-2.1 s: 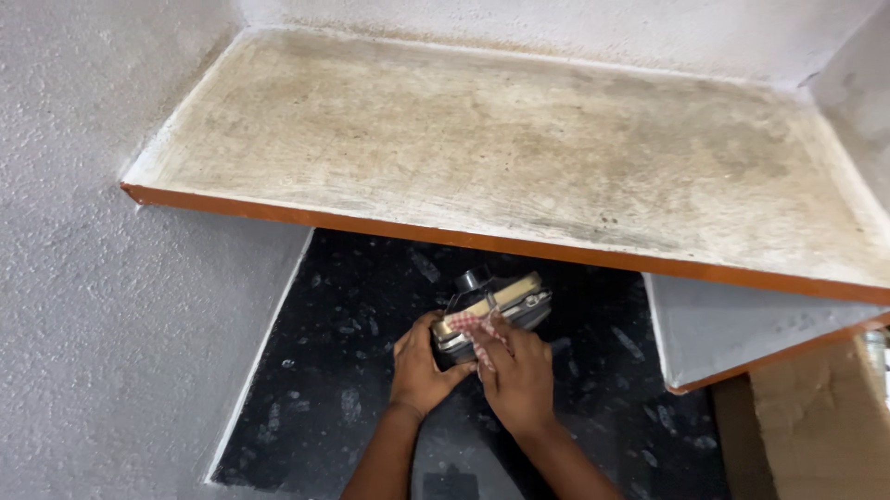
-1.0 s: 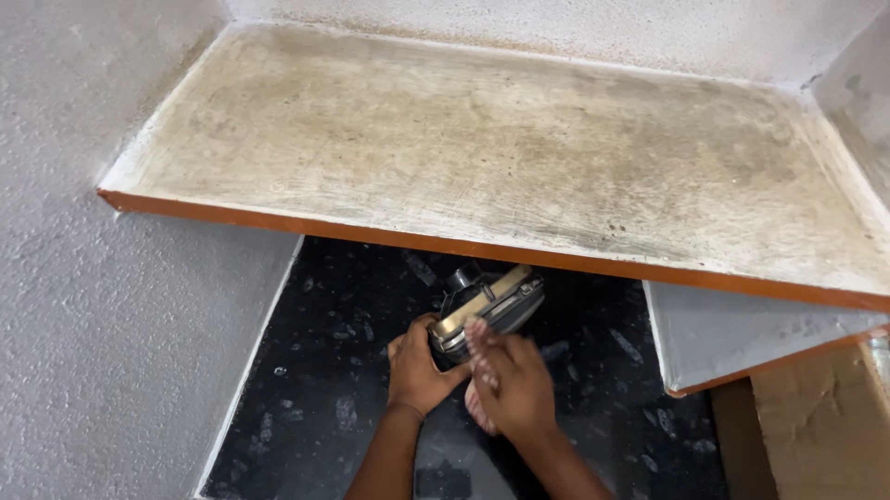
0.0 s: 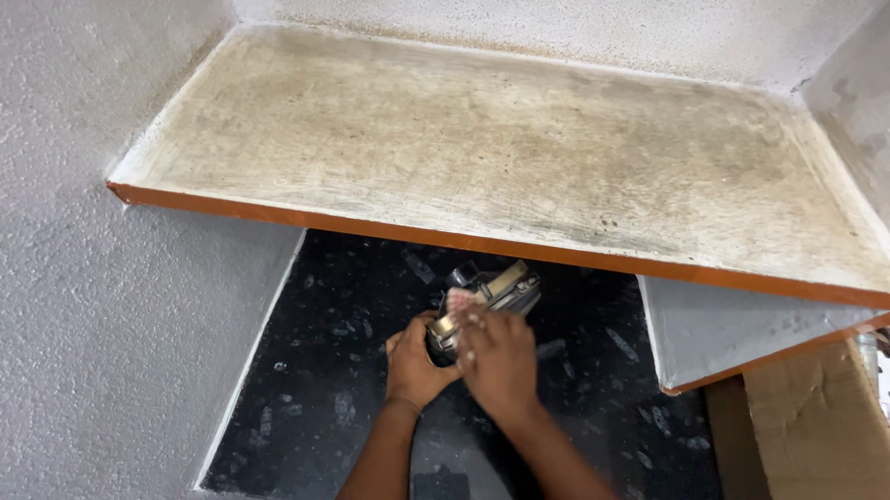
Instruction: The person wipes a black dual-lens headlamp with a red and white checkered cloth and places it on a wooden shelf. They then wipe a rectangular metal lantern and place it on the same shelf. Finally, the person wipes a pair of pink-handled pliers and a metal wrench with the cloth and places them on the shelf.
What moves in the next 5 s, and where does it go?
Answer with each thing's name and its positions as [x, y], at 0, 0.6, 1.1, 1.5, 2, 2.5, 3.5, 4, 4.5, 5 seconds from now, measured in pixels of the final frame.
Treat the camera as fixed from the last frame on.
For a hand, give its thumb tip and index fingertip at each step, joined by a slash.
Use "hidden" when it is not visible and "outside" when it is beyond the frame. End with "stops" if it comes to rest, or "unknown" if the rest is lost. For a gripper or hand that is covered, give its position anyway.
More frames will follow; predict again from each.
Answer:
rectangular metal lantern (headlight): [484, 308] [479, 310] [482, 306] [474, 316] [468, 314] [462, 309] [452, 319] [469, 295] [460, 315] [477, 298]
red and white checkered cloth: [463, 308] [533, 329] [545, 341] [530, 371] [516, 361] [523, 354] [472, 318] [453, 319] [486, 318] [454, 316]
left hand: [470, 361]/[436, 316] [471, 361]/[422, 292] [466, 355]/[422, 305] [450, 342]/[422, 321] [449, 345]/[418, 321] [434, 342]/[416, 321] [416, 334]/[415, 324] [413, 332]/[413, 318] stops
right hand: [463, 340]/[460, 320] [531, 300]/[530, 272] [545, 311]/[539, 290] [538, 324]/[539, 302] [508, 303]/[517, 278] [552, 355]/[543, 316] [463, 288]/[469, 253] [414, 358]/[402, 336] [482, 342]/[487, 313] [436, 350]/[445, 316]

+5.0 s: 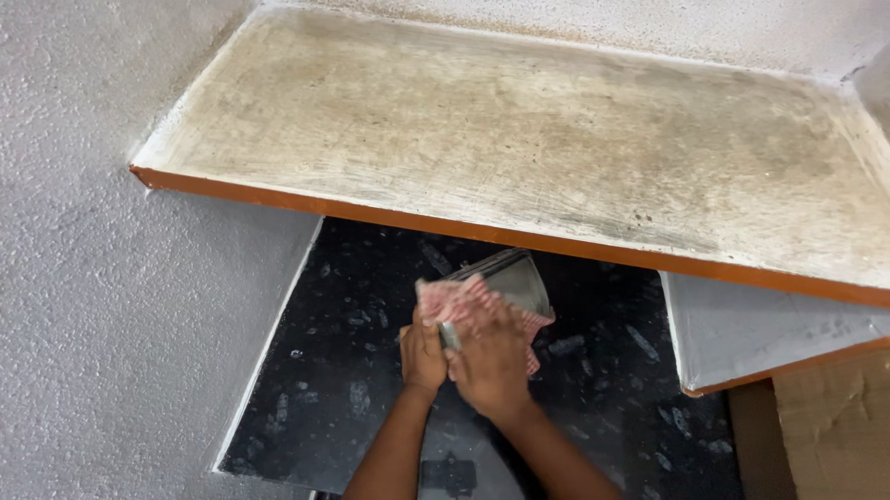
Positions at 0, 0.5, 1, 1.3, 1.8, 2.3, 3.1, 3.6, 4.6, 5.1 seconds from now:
rectangular metal lantern (headlight): [494, 292] [476, 306] [483, 303] [470, 297] [473, 301] [487, 295] [503, 319] [498, 349] [515, 353] [533, 358]
red and white checkered cloth: [473, 308] [519, 326] [506, 354] [484, 363] [485, 367] [463, 362] [547, 380] [568, 324] [571, 410] [574, 416]
left hand: [430, 322]/[431, 306] [429, 320]/[430, 305] [429, 317]/[438, 310] [422, 316]/[442, 314] [437, 335]/[458, 335] [455, 354]/[462, 341] [461, 348]/[470, 342] [494, 390]/[466, 344] [460, 353]/[452, 321] [497, 318]/[496, 298]
right hand: [455, 343]/[464, 309] [520, 259]/[526, 247] [516, 334]/[542, 312] [499, 338]/[515, 312] [497, 345]/[515, 318] [468, 378]/[457, 365] [553, 400]/[548, 393] [480, 354]/[472, 320] [604, 363]/[589, 339] [601, 388]/[592, 361]

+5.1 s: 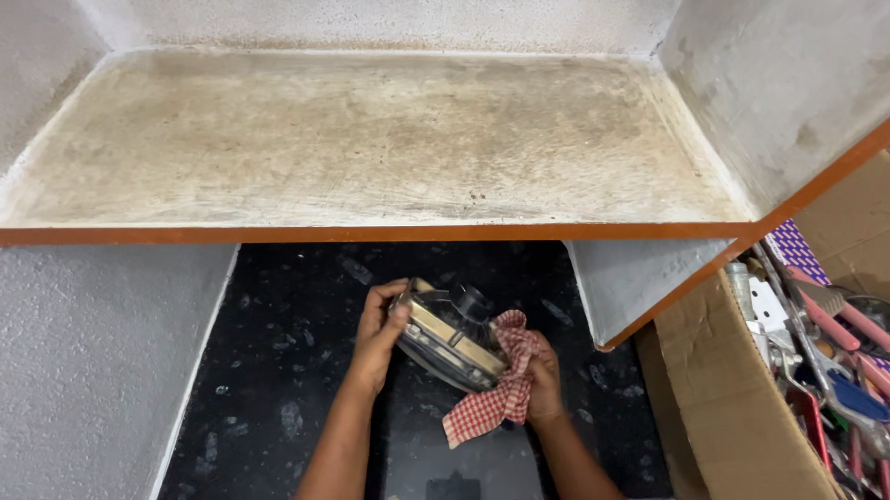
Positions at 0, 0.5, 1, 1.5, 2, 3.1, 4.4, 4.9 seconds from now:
rectangular metal lantern (headlight): [452, 337] [443, 335] [455, 325] [465, 330] [466, 335] [472, 325] [511, 339] [515, 329]
red and white checkered cloth: [502, 386] [473, 419] [512, 355] [496, 377] [510, 362] [506, 357] [551, 387] [567, 359]
left hand: [405, 304]/[407, 287] [404, 305]/[385, 278] [448, 364]/[411, 304] [446, 369]/[427, 306] [449, 371]/[446, 316] [457, 355]/[446, 332] [526, 400]/[550, 368] [554, 409]/[566, 347]
right hand: [523, 354]/[512, 332] [498, 418]/[485, 391] [521, 325]/[523, 302] [490, 364]/[476, 340] [517, 330]/[489, 308] [481, 381]/[468, 355] [560, 394]/[578, 342] outside

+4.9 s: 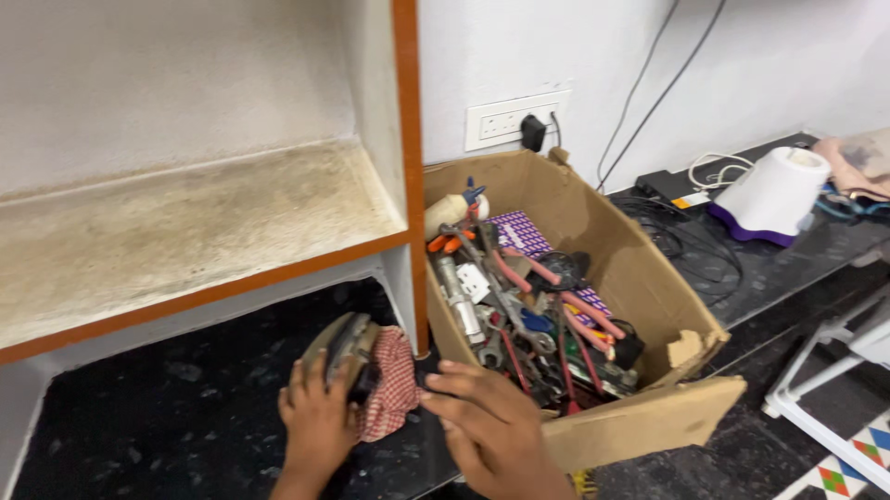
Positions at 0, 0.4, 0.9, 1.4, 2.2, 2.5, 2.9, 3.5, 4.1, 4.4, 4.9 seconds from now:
rectangular metal lantern (headlight): [341, 358] [312, 361] [295, 352] stops
left hand: [354, 408]/[345, 354] [354, 384]/[339, 346] [566, 356]/[566, 301] [548, 368]/[548, 328] [548, 355]/[537, 341] [549, 360]/[538, 341] [550, 359]/[540, 338] [547, 358]/[537, 343] [545, 348]/[536, 344] [545, 348]/[535, 346] [548, 346]/[540, 336]
right hand: [452, 419]/[433, 397] [570, 384]/[577, 324] [581, 398]/[580, 383] [674, 322]/[657, 306] [659, 302]/[637, 293] [659, 299]/[634, 282] [660, 300]/[640, 287] [661, 300]/[634, 284] [656, 298]/[628, 287] [652, 294]/[629, 285] [647, 228]/[637, 220]

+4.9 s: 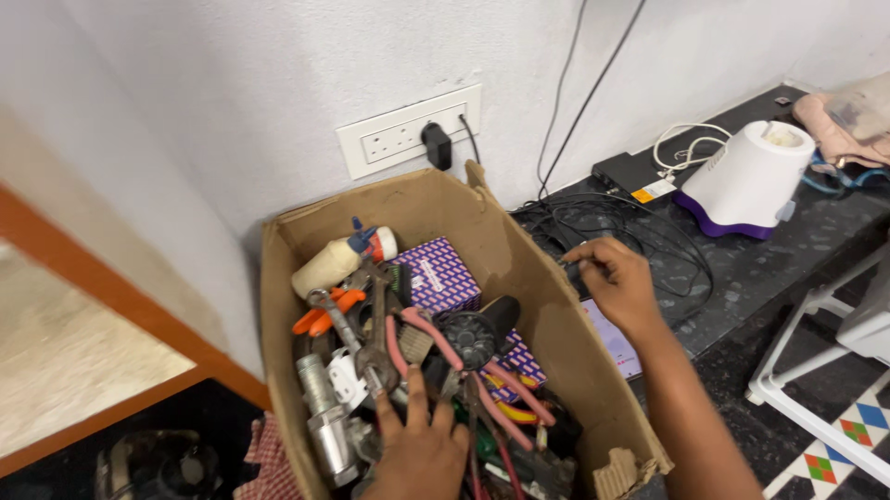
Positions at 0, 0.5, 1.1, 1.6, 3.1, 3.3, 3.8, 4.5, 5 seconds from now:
rectangular metal lantern (headlight): [160, 467] [160, 467] [160, 467] [170, 474] [188, 484] [192, 482] [195, 472] [184, 481] [192, 474]
red and white checkered cloth: [266, 460] [266, 460] [266, 460] [244, 489] [242, 484] [276, 474] [335, 449] [291, 425] [346, 433]
left hand: [460, 449]/[455, 427] [471, 469]/[466, 404] outside/[139, 474] outside outside outside outside outside outside
right hand: [583, 271]/[570, 261] [436, 437]/[415, 401] [307, 493]/[272, 426] outside outside/[163, 489] outside/[216, 481] [297, 474]/[290, 461] [237, 458]/[224, 433] [234, 479]/[227, 429]

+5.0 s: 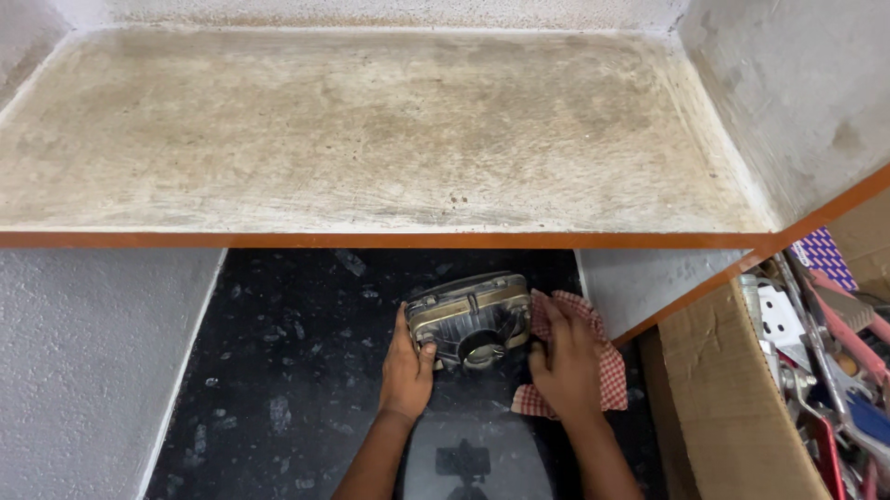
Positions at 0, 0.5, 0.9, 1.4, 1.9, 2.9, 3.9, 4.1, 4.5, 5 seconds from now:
rectangular metal lantern (headlight): [470, 321] [471, 323] [471, 329] [486, 366] outside hidden hidden hidden hidden hidden
left hand: [434, 336]/[398, 302] [433, 337]/[402, 301] [426, 345]/[405, 304] [417, 409]/[407, 320] outside/[285, 398] unknown
right hand: [537, 349]/[551, 301] [516, 348]/[534, 306] [531, 340]/[534, 304] [568, 389]/[559, 323] outside/[603, 309] unknown

